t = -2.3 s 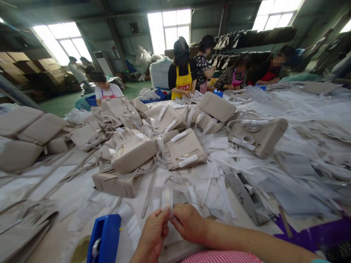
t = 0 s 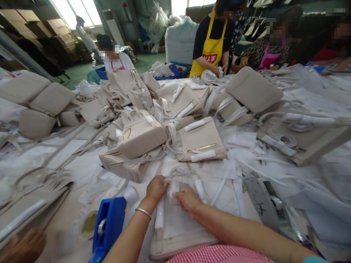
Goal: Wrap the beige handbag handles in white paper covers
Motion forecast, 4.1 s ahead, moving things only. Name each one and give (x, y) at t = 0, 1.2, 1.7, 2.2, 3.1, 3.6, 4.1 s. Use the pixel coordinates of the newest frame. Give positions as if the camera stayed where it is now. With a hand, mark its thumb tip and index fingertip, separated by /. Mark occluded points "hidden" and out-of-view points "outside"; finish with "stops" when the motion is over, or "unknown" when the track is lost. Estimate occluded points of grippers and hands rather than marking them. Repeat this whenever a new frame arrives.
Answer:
beige handbag: (182, 223) (188, 226) (187, 224) (190, 221) (191, 219) (190, 218) (194, 217)
white paper handle cover: (174, 190) (177, 207) (176, 205) (179, 204) (179, 201) stops
left hand: (167, 181)/(165, 179) (177, 210)/(178, 212) (176, 206)/(176, 210) (177, 211)/(177, 212) (177, 208)/(177, 216) (178, 213)/(178, 216) (181, 208)/(180, 214)
right hand: (173, 192)/(177, 195) (177, 208)/(177, 213) (179, 210)/(176, 212) (177, 201)/(178, 202) (180, 194)/(183, 202) (177, 199)/(179, 203) (178, 200)/(181, 206)

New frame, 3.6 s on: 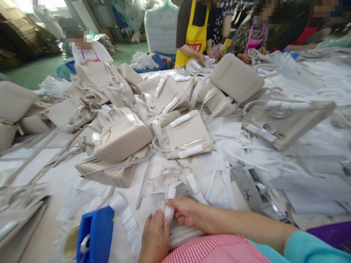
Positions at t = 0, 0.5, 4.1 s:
right hand: (166, 202)/(169, 206) (167, 203)/(171, 208) (184, 214)/(183, 215)

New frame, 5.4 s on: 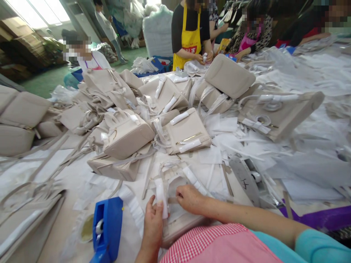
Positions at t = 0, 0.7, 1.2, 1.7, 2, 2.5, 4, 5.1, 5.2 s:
left hand: (161, 200)/(155, 195) (160, 204)/(148, 196) (160, 205)/(148, 195) (164, 202)/(159, 201) (164, 203)/(164, 204) (162, 203)/(164, 206) (165, 202)/(165, 203) (161, 201)/(165, 207) unknown
right hand: (179, 198)/(177, 201) (171, 201)/(171, 203) (160, 202)/(162, 202) unknown

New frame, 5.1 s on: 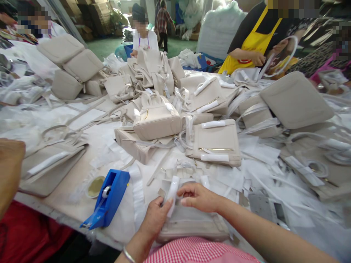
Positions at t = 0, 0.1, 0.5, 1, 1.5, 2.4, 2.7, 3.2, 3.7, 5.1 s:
white paper handle cover: (172, 195) (172, 195) (170, 195) (172, 196) (172, 203) (172, 199) (170, 199) (173, 200) (171, 202) (177, 200)
right hand: (181, 203)/(177, 198) (180, 207)/(176, 202) (184, 201)/(183, 201) (177, 203)/(177, 205) (169, 198)/(170, 200) (170, 197)/(173, 197) (172, 203)/(174, 202) (172, 199)/(173, 198) (173, 201)/(174, 200) (211, 206)/(205, 195)

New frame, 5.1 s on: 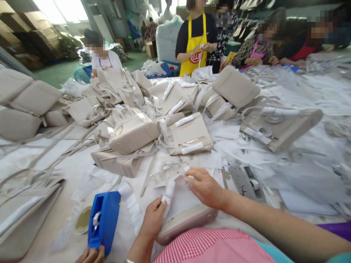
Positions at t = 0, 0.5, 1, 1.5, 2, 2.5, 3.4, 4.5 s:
beige handbag: (184, 206) (185, 207) (186, 209) (188, 210) (181, 220) (177, 217) (178, 218) (179, 220)
right hand: (192, 188)/(186, 182) (292, 203)/(290, 209) unknown

